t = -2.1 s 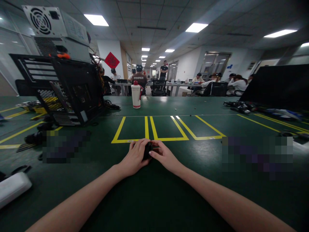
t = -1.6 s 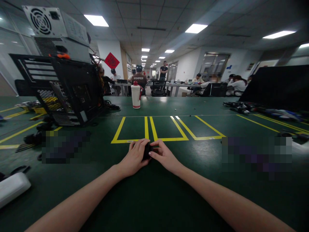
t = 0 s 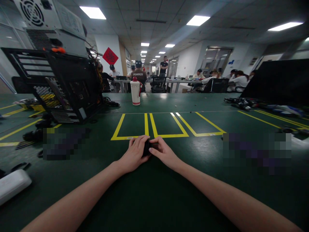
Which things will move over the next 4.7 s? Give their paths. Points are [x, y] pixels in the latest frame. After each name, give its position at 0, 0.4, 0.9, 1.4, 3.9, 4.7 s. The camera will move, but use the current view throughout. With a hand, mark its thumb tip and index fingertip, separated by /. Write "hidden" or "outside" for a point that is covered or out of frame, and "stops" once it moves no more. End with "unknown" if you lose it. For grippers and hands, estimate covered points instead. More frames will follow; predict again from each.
small black device: [147, 147] [148, 147] [148, 146] [147, 145] [156, 147] [154, 152]
right hand: [151, 150]/[150, 144] [151, 150]/[149, 141] [151, 149]/[151, 143] [154, 147]/[154, 140] [152, 149]/[150, 145] [150, 154]/[147, 150]

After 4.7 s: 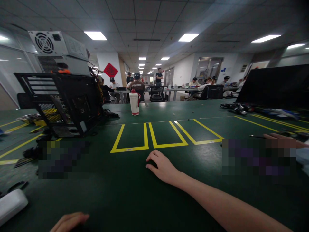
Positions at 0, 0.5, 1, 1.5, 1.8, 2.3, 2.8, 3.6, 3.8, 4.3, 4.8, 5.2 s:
small black device: [153, 164] [148, 157] [148, 156] [149, 159] stops
right hand: [149, 166]/[146, 162] [152, 155]/[149, 152] [151, 157]/[150, 151] [151, 157]/[151, 153] [151, 162]/[151, 156] [152, 160]/[151, 156] [152, 162]/[151, 156] [151, 160]/[151, 154] [151, 162]/[151, 155] [151, 160]/[151, 155] [150, 158]/[150, 153] [151, 161]/[151, 155]

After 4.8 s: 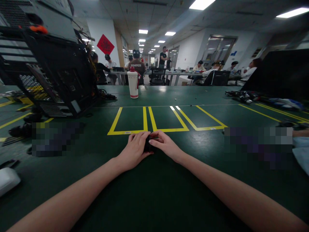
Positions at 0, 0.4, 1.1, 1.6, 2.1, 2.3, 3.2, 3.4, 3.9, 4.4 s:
right hand: [151, 142]/[150, 137] [152, 145]/[151, 139] [150, 148]/[151, 139] [150, 143]/[150, 138] [150, 144]/[150, 138] [150, 148]/[151, 139] [150, 143]/[150, 138] stops

